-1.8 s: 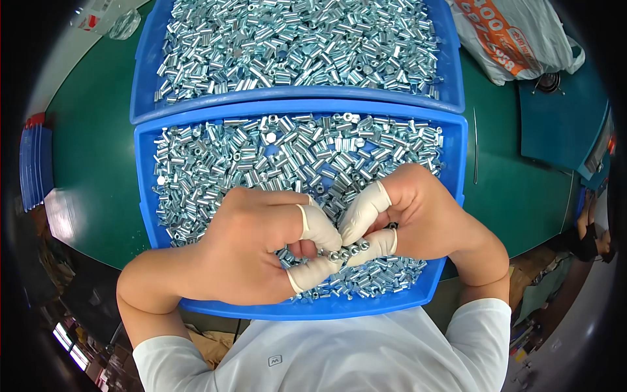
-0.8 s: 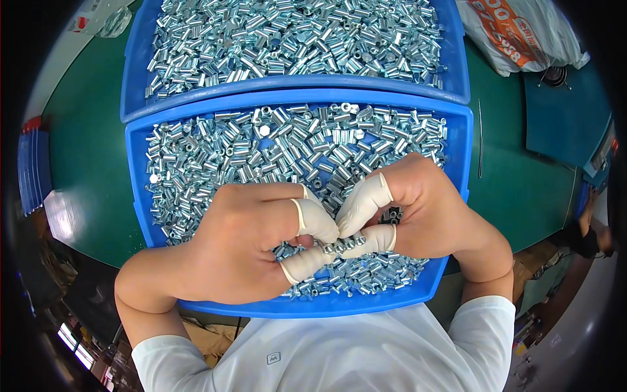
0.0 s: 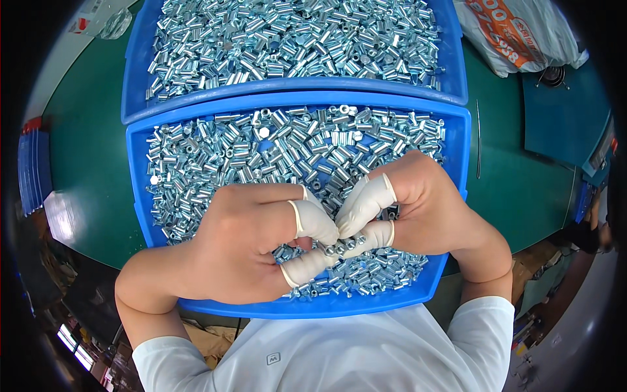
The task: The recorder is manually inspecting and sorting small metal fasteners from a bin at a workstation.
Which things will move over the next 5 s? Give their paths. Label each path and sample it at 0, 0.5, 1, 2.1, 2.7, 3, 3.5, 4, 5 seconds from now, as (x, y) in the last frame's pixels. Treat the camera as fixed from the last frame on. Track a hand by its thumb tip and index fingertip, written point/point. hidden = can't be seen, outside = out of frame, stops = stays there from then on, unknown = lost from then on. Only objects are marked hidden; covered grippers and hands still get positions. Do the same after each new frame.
bunch of small silver fasteners: (345, 246) (343, 231) (339, 220) (332, 174) hidden hidden hidden hidden hidden
left hand: (326, 256)/(327, 240) (324, 249)/(325, 226) (322, 243)/(321, 218) (313, 186)/(321, 162) (197, 61)/(186, 27) (251, 107)/(254, 85) (282, 167)/(312, 152) (267, 164)/(274, 154) (263, 169)/(286, 152)
right hand: (352, 238)/(341, 227) (348, 241)/(343, 222) (345, 238)/(341, 215) (339, 195)/(336, 177) (425, 73)/(408, 43) (414, 113)/(398, 87) (368, 161)/(336, 148) (384, 158)/(361, 154) (367, 140)/(360, 131)

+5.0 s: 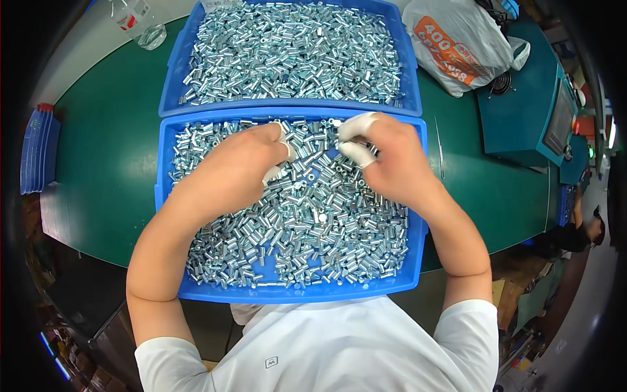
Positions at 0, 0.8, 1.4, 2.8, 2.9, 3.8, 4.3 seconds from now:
bunch of small silver fasteners: hidden hidden hidden (323, 200) (328, 208) (339, 260) (341, 261)
left hand: (270, 169)/(289, 156) (278, 151)/(279, 142) (236, 189)/(251, 179) (302, 213)/(304, 201) (318, 222)/(318, 202) (328, 269)/(326, 253) (329, 272)/(327, 252)
right hand: (349, 147)/(344, 139) (370, 161)/(352, 155) (368, 157)/(355, 152) (338, 208)/(330, 196) (337, 217)/(328, 205) (342, 267)/(338, 250) (346, 268)/(342, 250)

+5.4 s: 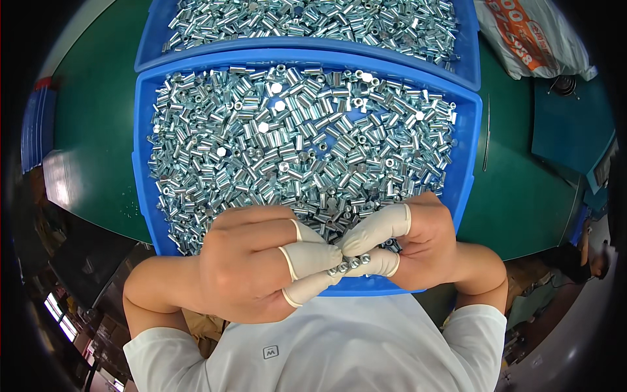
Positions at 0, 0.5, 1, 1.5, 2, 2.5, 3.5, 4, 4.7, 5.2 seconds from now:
bunch of small silver fasteners: (349, 265) (347, 265) (347, 265) (340, 243) (337, 228) (310, 189) hidden hidden hidden hidden
left hand: (329, 268)/(332, 251) (331, 271)/(335, 254) (329, 266)/(334, 255) (326, 257)/(324, 240) (327, 242)/(326, 226) (309, 204)/(311, 190) (294, 183)/(304, 142) (278, 158)/(288, 139) (270, 173)/(279, 167) (284, 174)/(302, 164)
right hand: (350, 272)/(351, 247) (349, 271)/(350, 248) (348, 277)/(348, 250) (342, 262)/(343, 239) (342, 238)/(341, 222) (385, 176)/(394, 99) (363, 172)/(352, 152) (377, 146)/(346, 133) (351, 152)/(351, 139) (354, 158)/(350, 147)

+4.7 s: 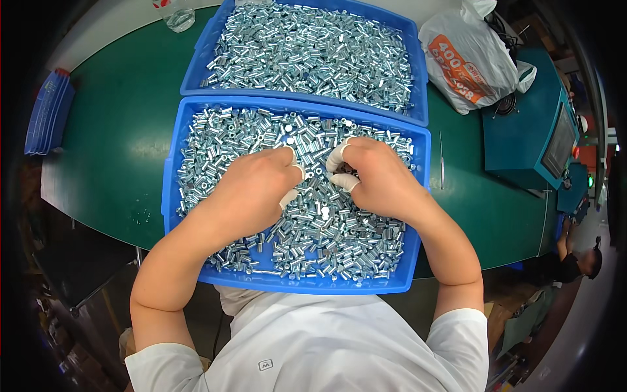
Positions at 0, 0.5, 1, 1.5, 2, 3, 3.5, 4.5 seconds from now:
bunch of small silver fasteners: hidden hidden (323, 183) (329, 194) (329, 202) (319, 208) (320, 214) (330, 246)
left hand: (277, 192)/(285, 186) (288, 193)/(303, 185) (312, 185)/(311, 170) (321, 206)/(326, 186) (320, 203)/(332, 189) (317, 210)/(328, 193) (317, 223)/(320, 207) (321, 255)/(324, 239)
right hand: (338, 178)/(338, 167) (340, 181)/(338, 171) (334, 194)/(330, 182) (335, 194)/(327, 187) (333, 192)/(327, 190) (330, 201)/(324, 207) (326, 232)/(331, 212) (335, 263)/(345, 233)

